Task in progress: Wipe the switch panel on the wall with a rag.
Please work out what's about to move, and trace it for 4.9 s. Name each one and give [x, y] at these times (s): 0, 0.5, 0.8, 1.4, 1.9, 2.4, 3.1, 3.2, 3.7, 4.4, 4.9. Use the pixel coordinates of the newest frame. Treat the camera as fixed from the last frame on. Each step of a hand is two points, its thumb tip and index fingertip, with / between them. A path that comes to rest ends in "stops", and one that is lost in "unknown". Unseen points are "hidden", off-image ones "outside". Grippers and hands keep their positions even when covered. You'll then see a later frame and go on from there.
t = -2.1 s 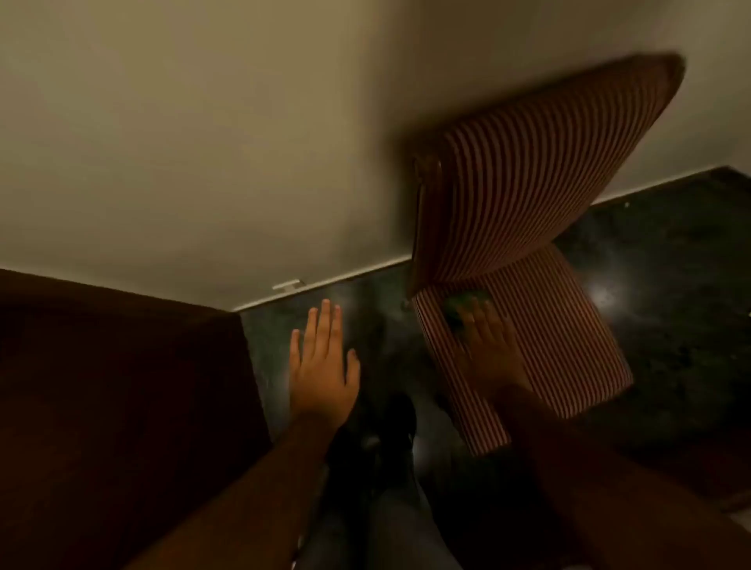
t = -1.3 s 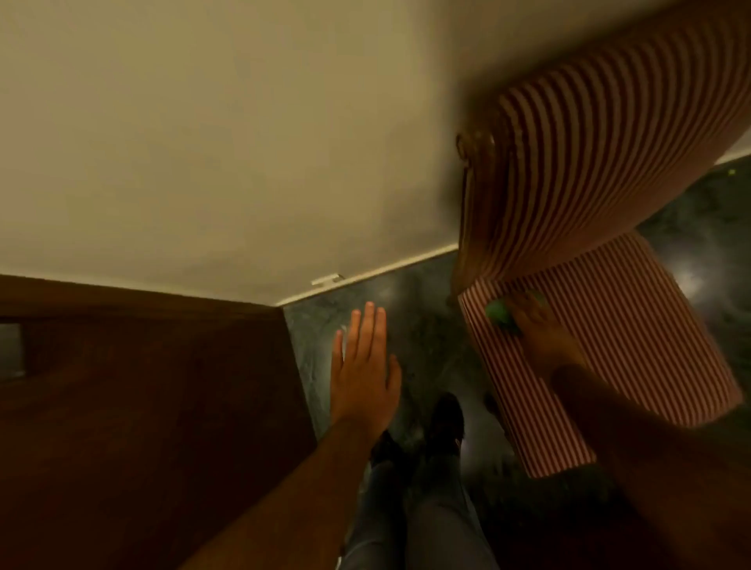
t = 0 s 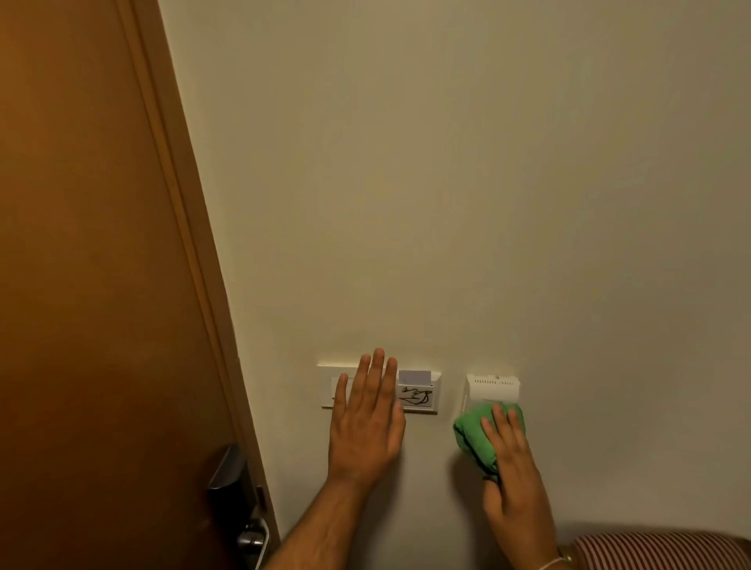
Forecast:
green cleaning rag: [487, 435] [454, 359] [435, 398] [429, 405] [427, 411] [424, 411] [415, 413] [420, 423] [418, 416] [400, 415] [414, 416]
left hand: [395, 403]/[382, 354] [374, 308]/[360, 259] [369, 288]/[357, 241] [368, 299]/[359, 257] [368, 300]/[359, 258] [367, 306]/[358, 265] stops
right hand: [498, 478]/[483, 410] [461, 396]/[447, 348] [438, 436]/[425, 384] [422, 444]/[420, 389] [425, 437]/[428, 389] [420, 433]/[425, 390] [404, 434]/[413, 391] [412, 445]/[416, 401] [410, 434]/[417, 395] [394, 431]/[387, 393] [410, 431]/[408, 394]

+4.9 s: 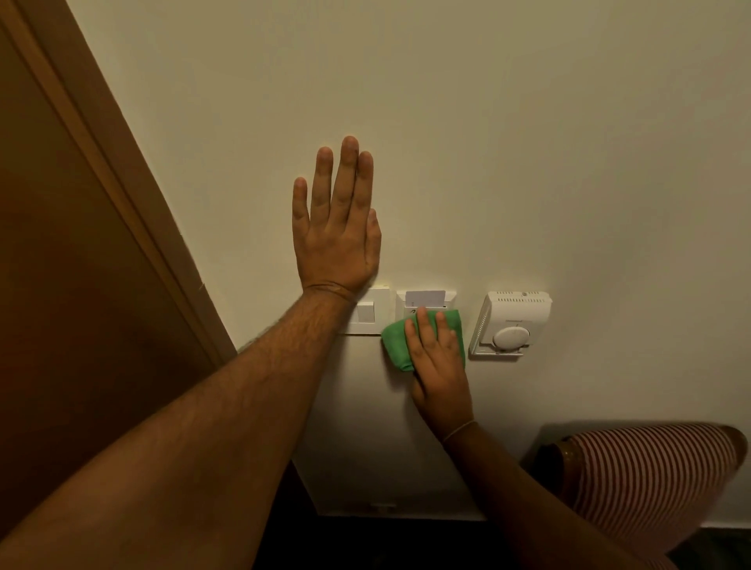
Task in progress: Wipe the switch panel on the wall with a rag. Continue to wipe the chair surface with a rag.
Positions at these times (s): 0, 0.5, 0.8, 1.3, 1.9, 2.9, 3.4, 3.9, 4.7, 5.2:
green cleaning rag: [422, 340] [425, 351] [400, 325] [416, 329] [440, 338] [439, 349] [575, 221] [650, 483] outside outside
left hand: [365, 211]/[350, 151] [364, 210]/[348, 151] [366, 209]/[348, 150] [365, 210]/[348, 151] [364, 209]/[347, 151] [364, 208]/[347, 149] [371, 234]/[349, 176] [538, 478]/[535, 429] outside/[555, 560] outside/[539, 544]
right hand: [419, 357]/[417, 317] [418, 371]/[409, 332] [394, 339]/[388, 302] [412, 352]/[414, 306] [439, 361]/[445, 318] [437, 371]/[428, 326] [577, 283]/[577, 200] [636, 505]/[632, 472] outside outside

